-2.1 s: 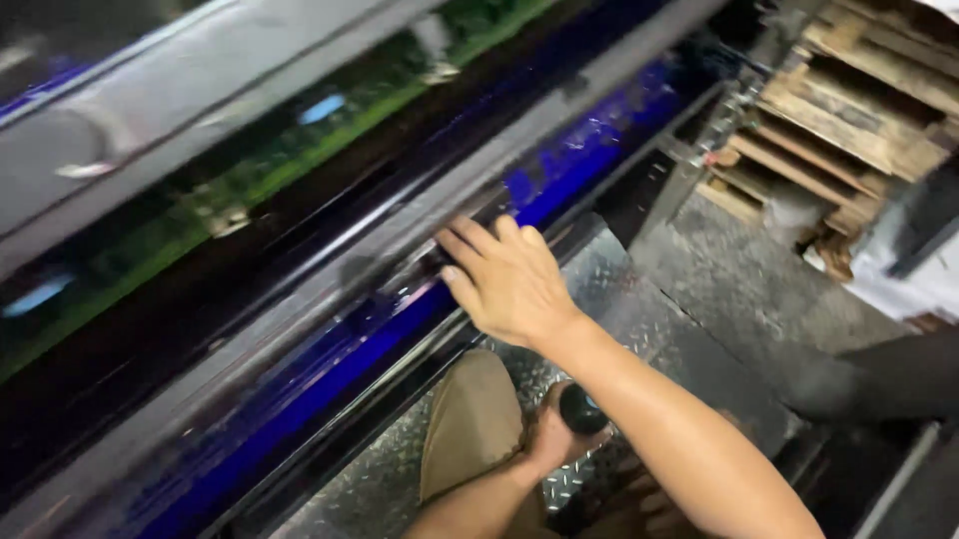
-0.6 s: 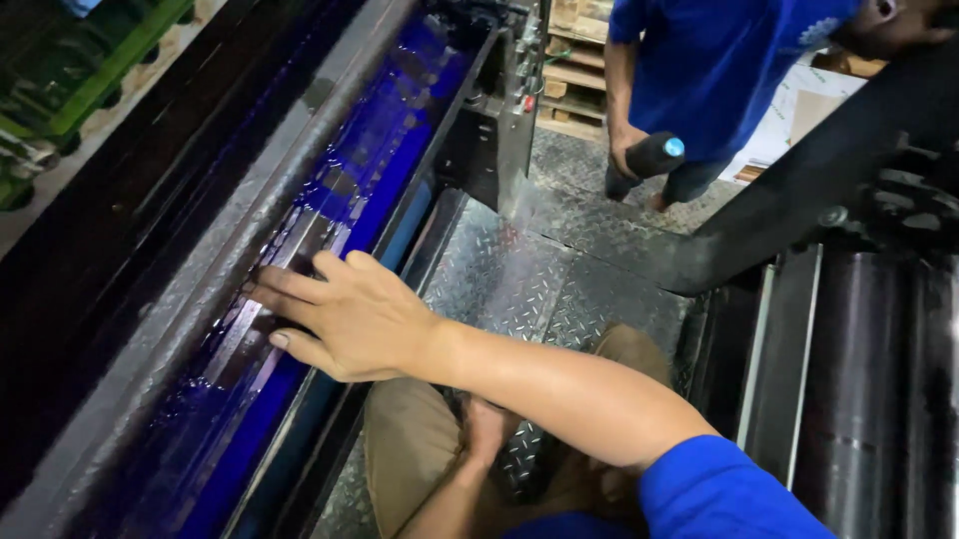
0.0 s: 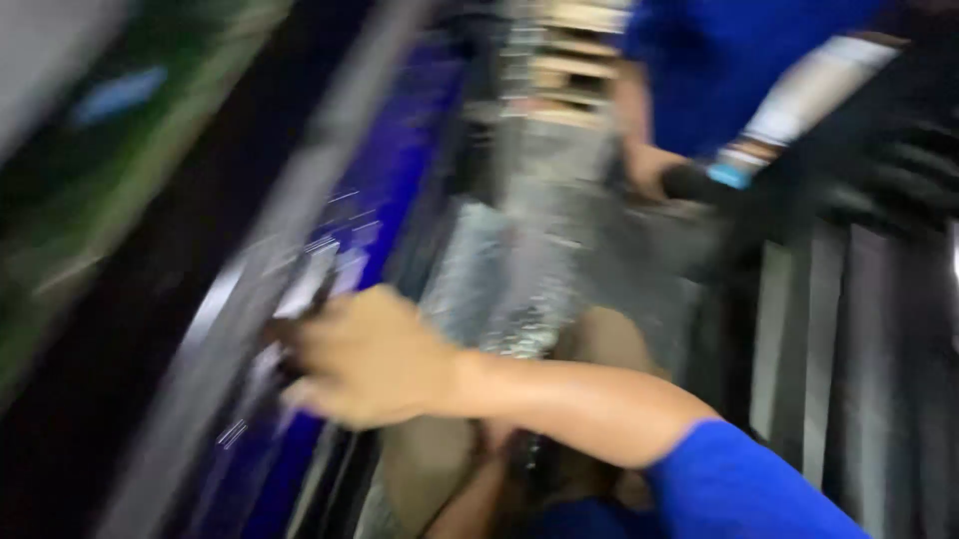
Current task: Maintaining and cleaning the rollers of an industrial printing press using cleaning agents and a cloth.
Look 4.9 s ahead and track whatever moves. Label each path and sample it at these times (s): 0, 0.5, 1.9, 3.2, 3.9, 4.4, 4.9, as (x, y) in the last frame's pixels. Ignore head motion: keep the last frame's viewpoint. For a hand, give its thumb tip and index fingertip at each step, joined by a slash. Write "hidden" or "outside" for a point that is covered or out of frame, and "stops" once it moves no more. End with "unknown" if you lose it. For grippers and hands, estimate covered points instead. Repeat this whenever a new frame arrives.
dark plastic bottle with blue cap: (527, 457) hidden (520, 407) (521, 408) (523, 395) (523, 394) (527, 406)
left hand: (534, 396)/(509, 372) (691, 443)/(674, 391) (550, 414)/(503, 387) (550, 426)/(505, 394) (544, 414)/(505, 379) (542, 417)/(507, 380) (553, 422)/(513, 392)
right hand: (291, 404)/(294, 354) (368, 349)/(345, 311) (304, 410)/(296, 376) (303, 403)/(296, 375) (318, 383)/(305, 352) (311, 382)/(306, 349) (303, 403)/(296, 369)

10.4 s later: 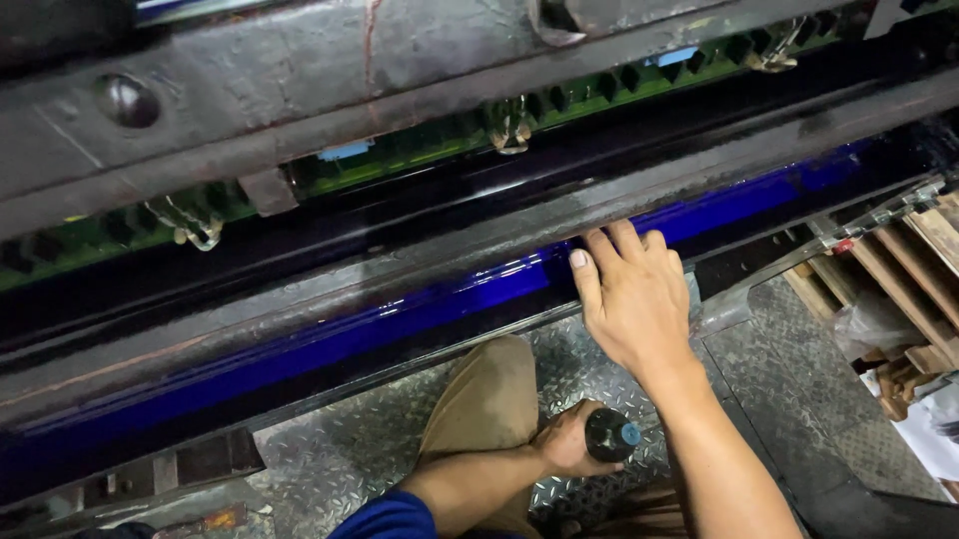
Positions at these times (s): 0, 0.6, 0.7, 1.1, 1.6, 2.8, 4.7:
dark plastic bottle with blue cap: (607, 434) (608, 435) (608, 434) (608, 434) (608, 435) (610, 436) (585, 294)
left hand: (619, 469)/(605, 411) (620, 469)/(609, 411) (620, 468)/(608, 410) (617, 468)/(606, 408) (620, 467)/(609, 412) (623, 468)/(611, 411) (683, 449)/(694, 407)
right hand: (576, 255)/(587, 232) (577, 256)/(587, 234) (578, 256)/(587, 234) (576, 254)/(587, 234) (578, 256)/(585, 232) (580, 260)/(588, 232) (643, 357)/(648, 216)

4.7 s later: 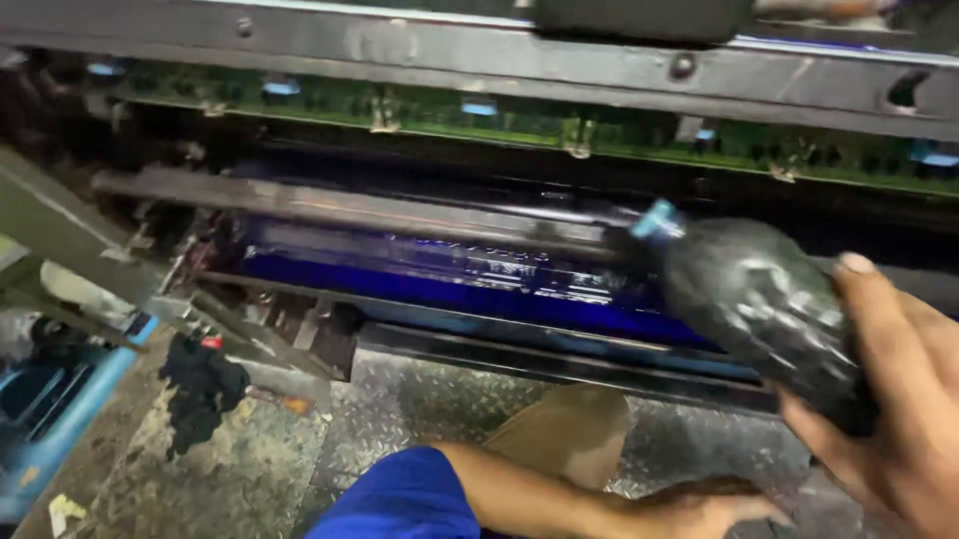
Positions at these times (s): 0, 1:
dark plastic bottle with blue cap: (764, 307) (819, 267)
right hand: (788, 382)/(855, 259) (902, 373)/(910, 220)

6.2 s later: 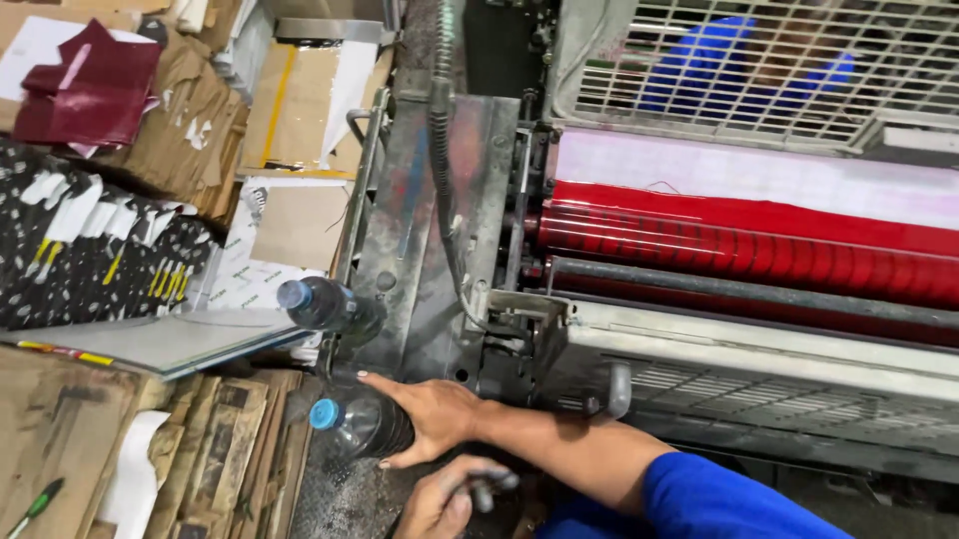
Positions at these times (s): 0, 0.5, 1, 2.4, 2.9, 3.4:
dark plastic bottle with blue cap: (369, 427) (372, 427) (380, 419) (256, 452) outside outside
right hand: (391, 471)/(365, 368) (397, 471)/(370, 371) (394, 469)/(372, 371) (261, 483)/(244, 432) outside outside

